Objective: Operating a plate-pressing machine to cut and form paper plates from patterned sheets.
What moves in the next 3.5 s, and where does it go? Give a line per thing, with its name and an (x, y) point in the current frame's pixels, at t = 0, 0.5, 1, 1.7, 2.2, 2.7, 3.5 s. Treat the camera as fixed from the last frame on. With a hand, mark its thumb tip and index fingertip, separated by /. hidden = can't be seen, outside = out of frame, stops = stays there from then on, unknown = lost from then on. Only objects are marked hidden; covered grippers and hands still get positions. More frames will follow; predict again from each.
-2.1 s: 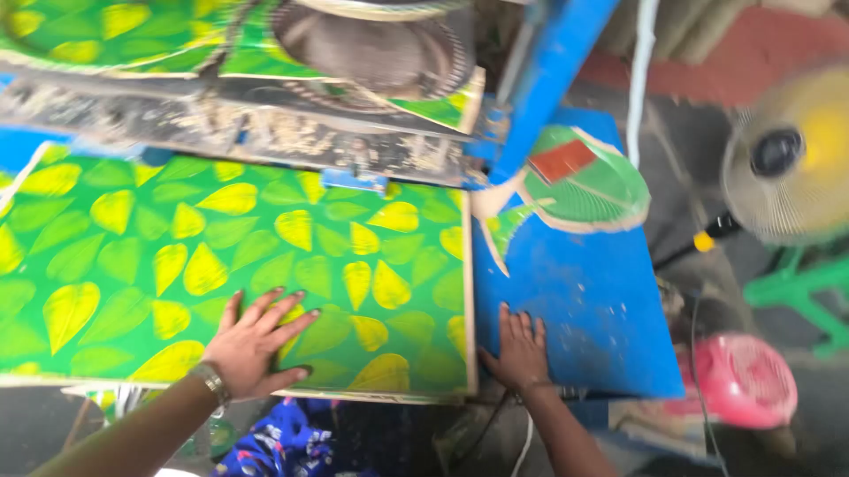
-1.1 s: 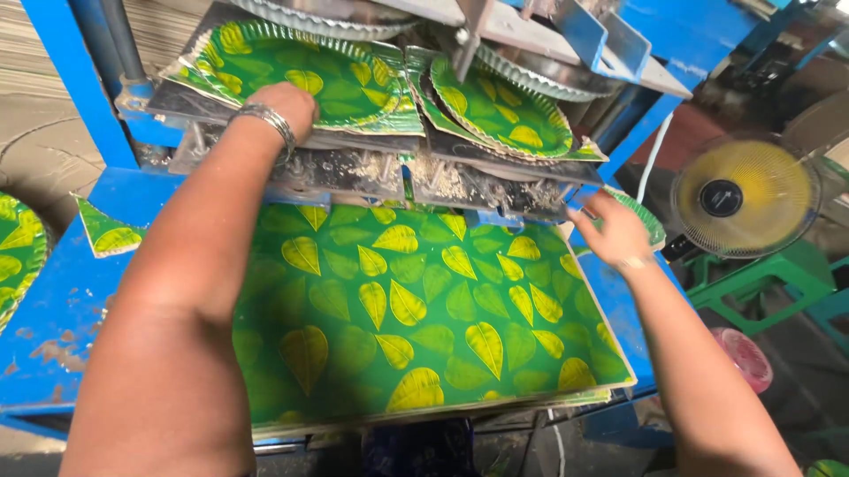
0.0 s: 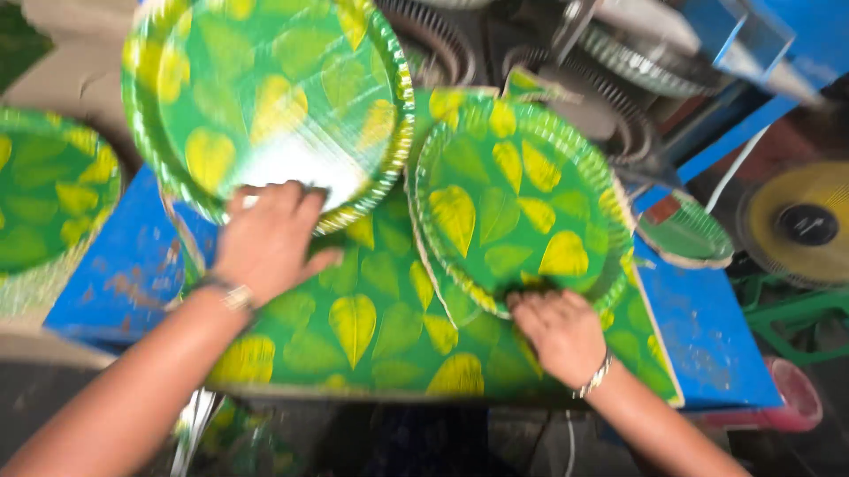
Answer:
green leaf-patterned paper plate: (269, 103) (286, 105) (381, 162) (408, 108) hidden hidden outside
green leaf-patterned paper plate: (521, 209) (483, 319) (483, 156) (419, 118) hidden hidden outside
green and brown paper trim scrap: (186, 245) (214, 251) (134, 234) (239, 264) (161, 79) (270, 161) (260, 145)
left hand: (332, 255)/(316, 190) (373, 172)/(376, 159) (393, 325)/(369, 236) (291, 229)/(286, 193) (127, 21)/outside (257, 144)/(235, 130) outside
right hand: (523, 323)/(507, 300) (535, 427)/(522, 411) (449, 244)/(451, 227) (515, 94)/(514, 92) unknown

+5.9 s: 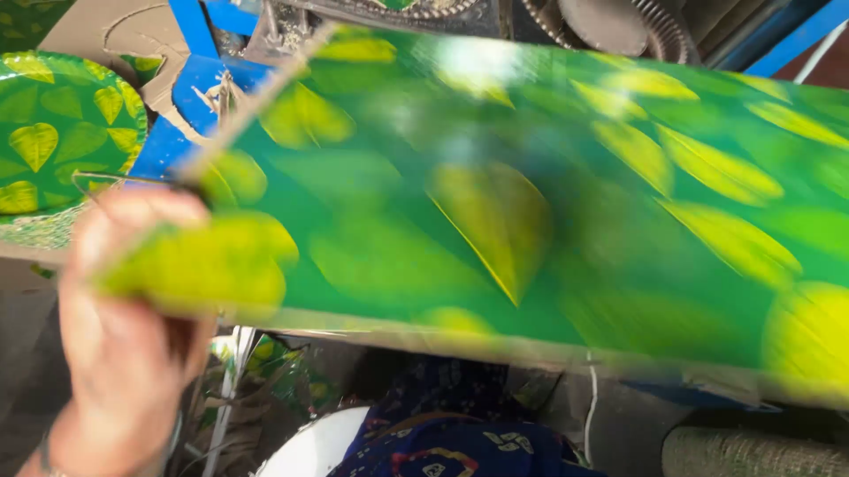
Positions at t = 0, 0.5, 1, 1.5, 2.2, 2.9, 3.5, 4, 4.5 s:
green leaf-patterned paper sheet: (531, 199) (489, 7) (474, 3) (478, 3) (486, 0) outside hidden hidden hidden
green and brown paper trim scrap: (219, 99) (219, 99) (219, 99) (219, 99) (219, 99) (219, 99) (219, 99) (234, 74) (482, 86)
left hand: (123, 317)/(188, 230) outside (272, 3)/outside (293, 11)/outside outside outside (241, 215)/(181, 134) (294, 133)/(293, 120) (452, 89)/(450, 69)

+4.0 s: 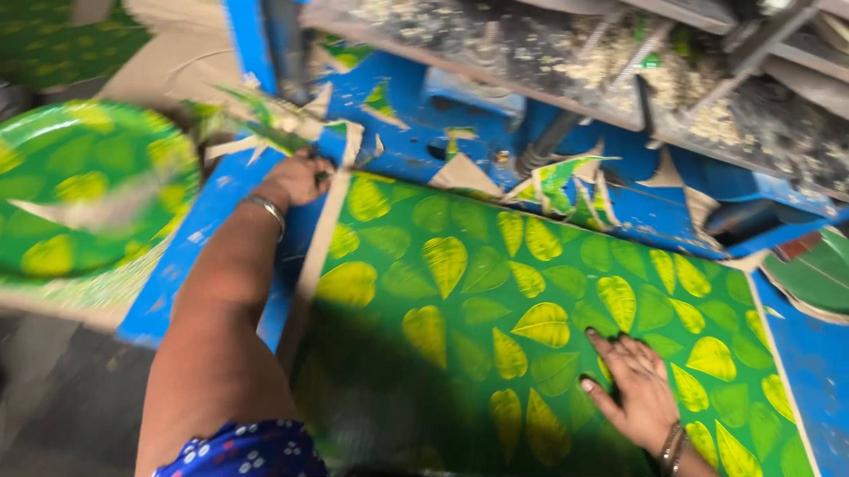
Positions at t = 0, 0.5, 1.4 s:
green and brown paper trim scrap: (272, 122) (542, 139) hidden
left hand: (333, 184)/(331, 169) (508, 140)/(505, 117) (436, 96)/(432, 87)

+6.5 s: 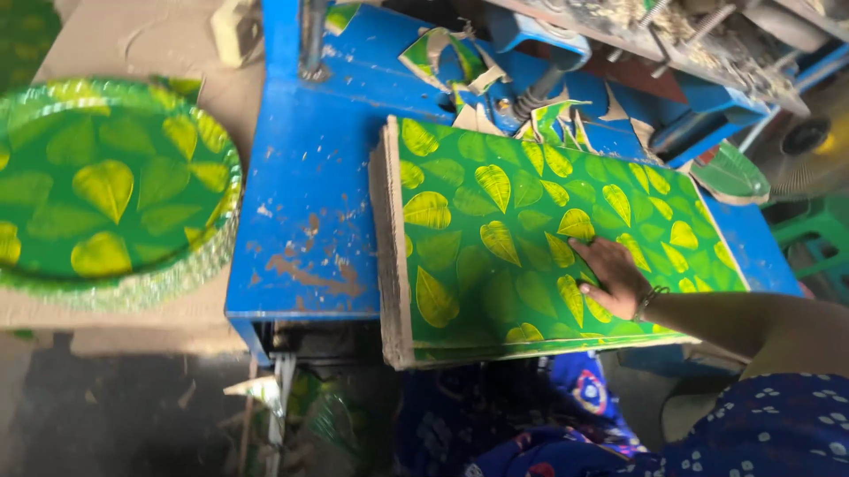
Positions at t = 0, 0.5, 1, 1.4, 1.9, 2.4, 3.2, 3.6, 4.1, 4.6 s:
green leaf-patterned paper plate: hidden hidden outside (494, 4) (466, 6) (539, 42) (648, 137) (662, 226) (501, 89) (53, 95)
green leaf-patterned paper plate: hidden hidden (779, 29) (731, 32) (703, 35) (670, 47) (686, 252) (771, 262) (577, 124) (75, 117)
green and brown paper trim scrap: hidden hidden (460, 9) (460, 9) (460, 9) (433, 23) (467, 219) (520, 256) (433, 285) (400, 283)
right hand: (578, 285)/(574, 240) (587, 288)/(583, 236) (616, 229)/(616, 206) (749, 72)/(735, 68) (745, 64)/(742, 61) (752, 64)/(722, 69) (738, 285)/(729, 271) (776, 287)/(760, 283) (427, 270)/(411, 235) (437, 403)/(440, 386)

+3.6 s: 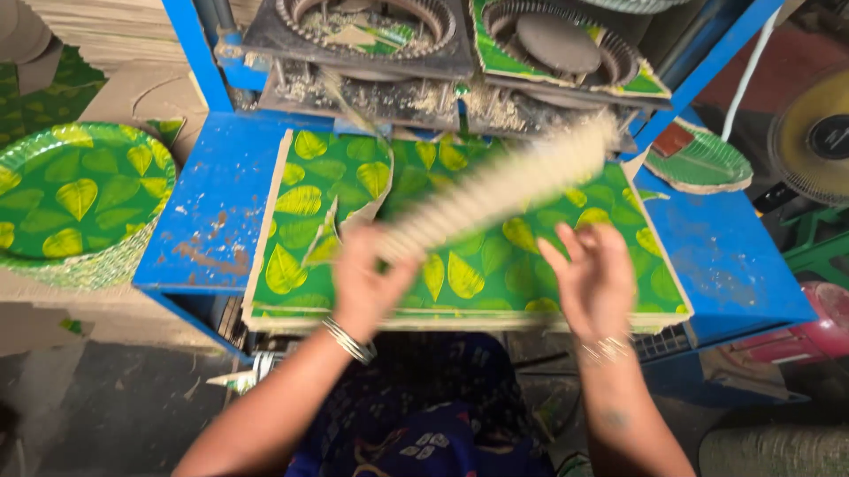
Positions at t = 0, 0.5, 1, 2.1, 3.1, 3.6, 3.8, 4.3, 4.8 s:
green leaf-patterned paper sheet: (464, 228) (464, 228) (464, 228) (529, 224) (554, 245) (469, 191) (468, 209) outside outside
green leaf-patterned paper plate: (494, 186) (330, 75) (35, 109) (121, 181) (121, 181) hidden hidden hidden hidden
green leaf-patterned paper plate: (499, 193) (316, 87) (19, 116) hidden hidden hidden hidden hidden hidden
green and brown paper trim scrap: (348, 212) (339, 256) (261, 239) hidden hidden hidden hidden hidden hidden
left hand: (416, 258)/(399, 240) (259, 183)/(236, 156) (86, 182)/(86, 178) (355, 315)/(331, 264) (220, 277)/(238, 258) unknown
right hand: (605, 239)/(595, 237) (318, 239)/(316, 211) (278, 336)/(286, 323) (642, 275)/(666, 255) outside outside/(846, 225) outside (716, 69)/(714, 63) (750, 94)/(743, 91)

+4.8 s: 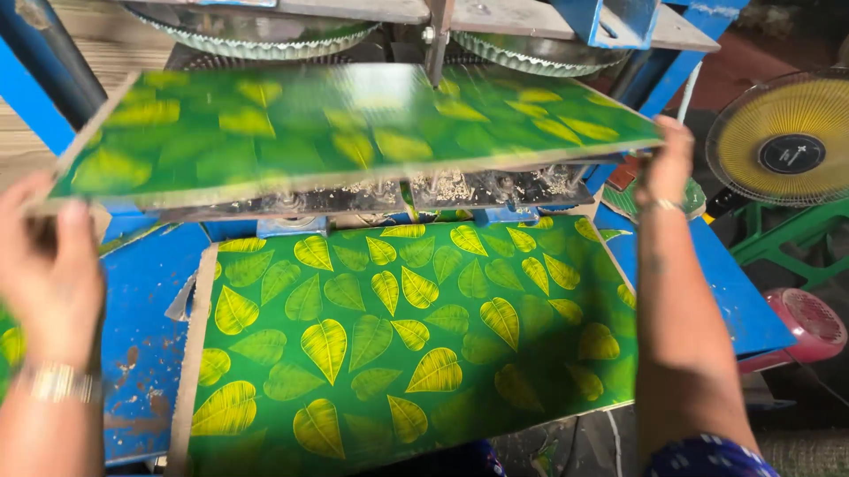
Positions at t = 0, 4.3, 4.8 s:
green leaf-patterned paper sheet: (371, 126) hidden (424, 83)
left hand: (71, 200)/(50, 179) (505, 218)/(494, 218) (437, 118)/(419, 113)

